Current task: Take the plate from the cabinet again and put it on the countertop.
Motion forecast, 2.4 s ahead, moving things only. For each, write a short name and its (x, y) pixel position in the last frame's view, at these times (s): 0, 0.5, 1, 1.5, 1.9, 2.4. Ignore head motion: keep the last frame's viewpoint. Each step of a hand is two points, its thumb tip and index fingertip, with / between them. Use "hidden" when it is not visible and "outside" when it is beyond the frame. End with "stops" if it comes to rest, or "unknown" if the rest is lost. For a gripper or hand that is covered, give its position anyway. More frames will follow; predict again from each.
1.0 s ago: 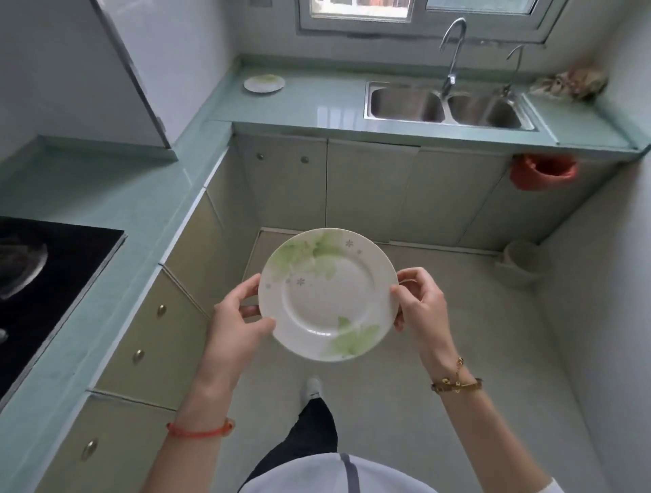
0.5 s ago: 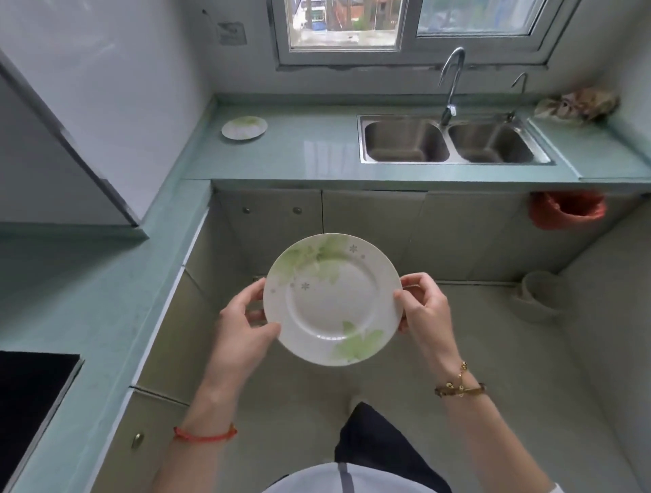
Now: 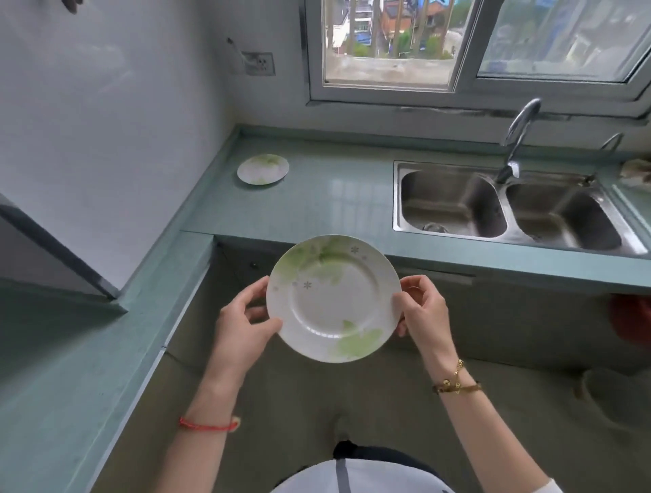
white plate with green leaf pattern: (334, 298) (329, 202) (319, 165) (322, 168) stops
left hand: (278, 326)/(270, 277) (293, 218)/(287, 191) (292, 174)/(292, 157) (296, 175)/(297, 163) stops
right hand: (396, 295)/(395, 291) (372, 202)/(371, 200) (351, 169)/(352, 167) (350, 171)/(349, 170) (350, 176)/(349, 174) (348, 177)/(347, 176)

